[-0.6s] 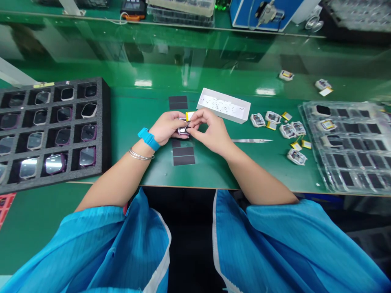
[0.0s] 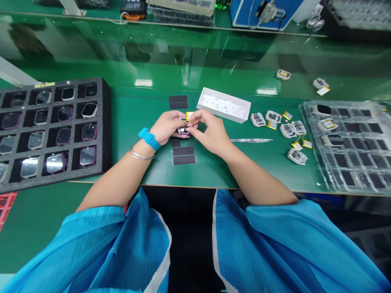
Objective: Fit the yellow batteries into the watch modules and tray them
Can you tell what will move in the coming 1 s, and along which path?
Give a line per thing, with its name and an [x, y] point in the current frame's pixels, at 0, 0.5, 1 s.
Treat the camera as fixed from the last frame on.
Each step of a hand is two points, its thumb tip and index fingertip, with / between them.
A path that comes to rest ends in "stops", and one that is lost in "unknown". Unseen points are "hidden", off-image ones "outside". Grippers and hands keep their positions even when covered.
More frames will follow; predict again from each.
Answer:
right hand: [189, 129]/[190, 123] [190, 129]/[188, 126] [189, 118]/[195, 114]

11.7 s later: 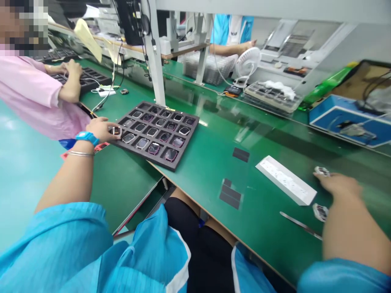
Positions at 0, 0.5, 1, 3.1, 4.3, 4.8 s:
left hand: [123, 138]/[118, 127] [121, 135]/[120, 132] [128, 127]/[128, 116] unknown

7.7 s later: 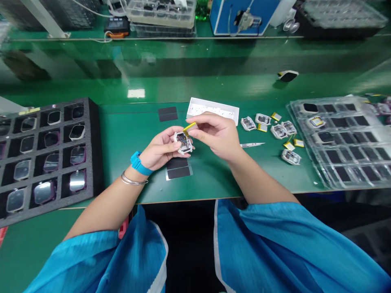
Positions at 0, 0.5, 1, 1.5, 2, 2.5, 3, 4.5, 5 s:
white watch module with yellow battery: [184, 142] [184, 142] [180, 144] [161, 141] [162, 144] [160, 144] [175, 145] stops
left hand: [185, 143]/[185, 132] [187, 143]/[186, 133] [189, 140]/[182, 135] [167, 136]/[163, 134] [169, 141]/[166, 138] [168, 141]/[164, 138] [180, 139]/[175, 135] [179, 136]/[173, 131] [179, 137]/[173, 132]
right hand: [188, 132]/[184, 123] [184, 131]/[180, 123] [180, 134]/[177, 127] [173, 153]/[171, 153] [172, 151]/[172, 152] [177, 148]/[178, 151] [177, 142]/[183, 140] [174, 141]/[179, 140] [176, 142]/[178, 141]

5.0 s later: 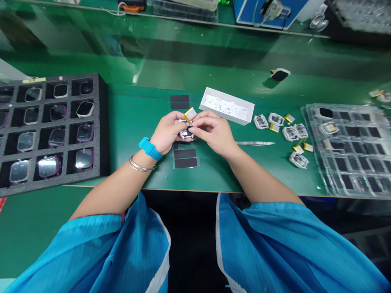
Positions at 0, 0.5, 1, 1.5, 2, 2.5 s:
white watch module with yellow battery: [186, 132] [186, 131] [192, 129] [188, 131] [190, 123] [190, 124]
left hand: [192, 126]/[187, 120] [194, 125]/[187, 120] [196, 131]/[193, 120] [192, 130]/[194, 121] [195, 121]/[196, 113] [200, 128]/[197, 116]
right hand: [188, 130]/[190, 130] [190, 132]/[198, 116] [197, 116]/[198, 120] [192, 126]/[191, 130] [192, 127]/[191, 126] [190, 134]/[189, 114]

